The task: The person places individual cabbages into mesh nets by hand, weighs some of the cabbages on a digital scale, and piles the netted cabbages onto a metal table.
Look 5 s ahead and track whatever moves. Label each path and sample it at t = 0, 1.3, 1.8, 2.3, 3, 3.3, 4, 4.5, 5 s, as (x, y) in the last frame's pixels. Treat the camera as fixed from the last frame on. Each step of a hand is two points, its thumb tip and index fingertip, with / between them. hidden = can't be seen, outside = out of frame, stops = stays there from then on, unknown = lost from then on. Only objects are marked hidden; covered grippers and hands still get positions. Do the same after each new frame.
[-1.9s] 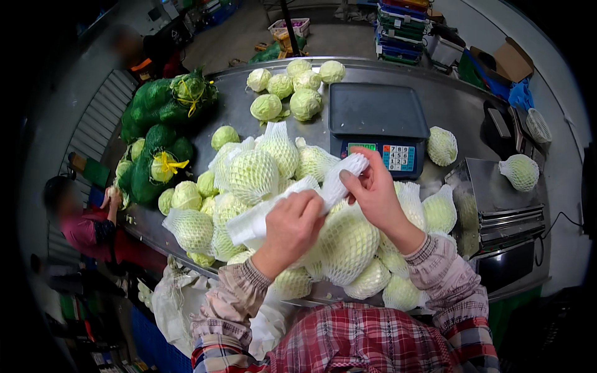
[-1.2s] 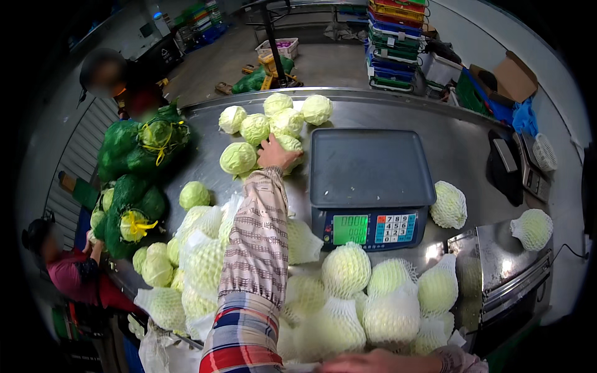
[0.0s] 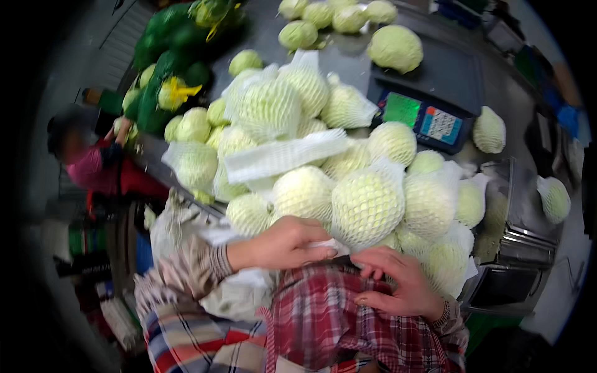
pale green cabbage: (396, 48) (396, 48) (396, 48) (421, 68) (439, 209) (490, 170) (462, 161) stops
white foam mesh net: (330, 248) (419, 224) (443, 80) (422, 88) (439, 209) (491, 170) (461, 160) stops
white foam mesh net: (285, 156) (285, 156) (285, 156) (285, 156) (285, 156) (285, 156) (353, 133) (455, 259) (452, 274)
pale green cabbage: hidden hidden hidden hidden (178, 123) (178, 123) (178, 123) (178, 123) (226, 72)
left hand: (327, 264)/(329, 252) (356, 129)/(368, 145) (400, 43)/(412, 45) (389, 38)/(388, 44) (411, 172)/(419, 178) (428, 174)/(421, 181) (349, 136)/(343, 130) (277, 41)/(269, 40) (234, 66)/(210, 70)
right hand: (357, 300)/(357, 259) (457, 150)/(446, 154) (444, 68)/(443, 57) (461, 66)/(439, 55) (474, 238)/(459, 212) (518, 184)/(501, 160) (478, 146)/(485, 130) (405, 223)/(403, 221) (344, 229)/(346, 218)

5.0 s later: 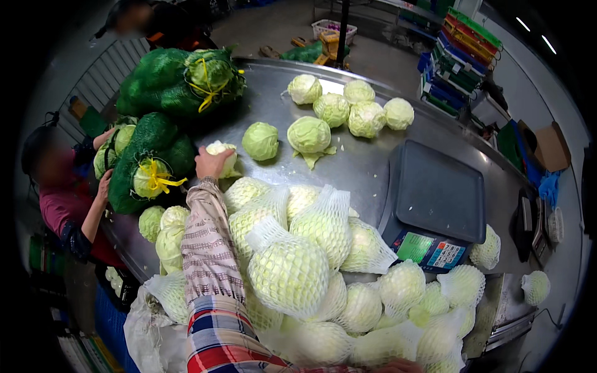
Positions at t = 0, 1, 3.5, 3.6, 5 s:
white foam mesh net: outside outside (387, 263) stops
pale green cabbage: (221, 159) (388, 262) stops
left hand: (232, 152)/(202, 147) outside/(459, 363) (209, 332)/(205, 326) (209, 332)/(206, 328) (331, 142)/(313, 120)
right hand: outside (455, 368)/(462, 365) (444, 326)/(456, 306) (444, 332)/(455, 313) outside

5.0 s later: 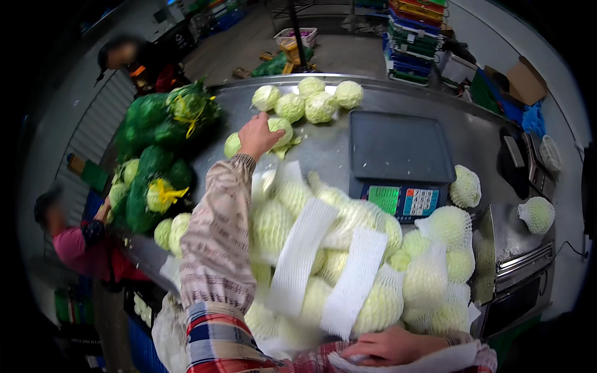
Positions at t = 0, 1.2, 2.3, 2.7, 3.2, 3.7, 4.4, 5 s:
pale green cabbage with a loose leaf: (277, 132) (411, 145) (411, 145) (449, 158) (501, 139) (439, 342) (463, 288) (465, 261)
white foam mesh net: (415, 362) (436, 365) (400, 144) (438, 198) (475, 189) (435, 341) (464, 287) (465, 261)
white foam mesh net: (300, 256) (300, 256) (300, 256) (300, 256) (300, 256) (300, 256) (300, 256) (339, 245)
left hand: (286, 132)/(269, 120) (441, 258)/(447, 236) (372, 125)/(370, 116) (448, 162)/(442, 171) (522, 143)/(511, 126) (472, 272)/(472, 277) (455, 273)/(452, 272) (346, 248)/(341, 226)
right hand: (360, 361)/(350, 353) (438, 322)/(442, 313) (415, 147)/(411, 150) (458, 188)/(441, 183) (489, 166)/(484, 146) (446, 343)/(448, 311) (486, 296)/(461, 277) (486, 265)/(488, 258)

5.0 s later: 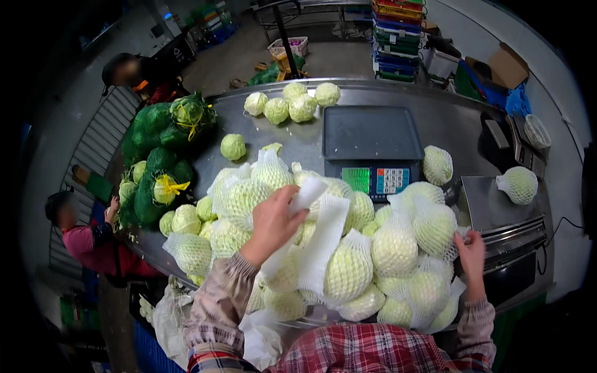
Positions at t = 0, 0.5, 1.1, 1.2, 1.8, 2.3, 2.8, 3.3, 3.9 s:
white foam mesh net: (298, 210) (389, 263) (472, 215) (477, 237) (472, 240) (481, 285) (402, 293) (374, 300) (411, 263)
pale green cabbage: (302, 107) (302, 107) (297, 108) (300, 108) (289, 108) (358, 127) (381, 130) stops
left hand: (305, 213)/(297, 193) (311, 134)/(300, 124) (301, 120)/(292, 94) (304, 123)/(293, 97) (299, 111)/(274, 104) (360, 148)/(356, 116) (381, 256)/(381, 253) (368, 276)/(376, 274) (360, 264)/(366, 266)
right hand: (456, 231)/(459, 226) (401, 213)/(389, 202) (396, 242)/(388, 235) (381, 265)/(371, 257) (373, 273)/(367, 266) (384, 283)/(380, 275) (436, 245)/(440, 241) (419, 267)/(402, 261) (433, 224)/(422, 212)

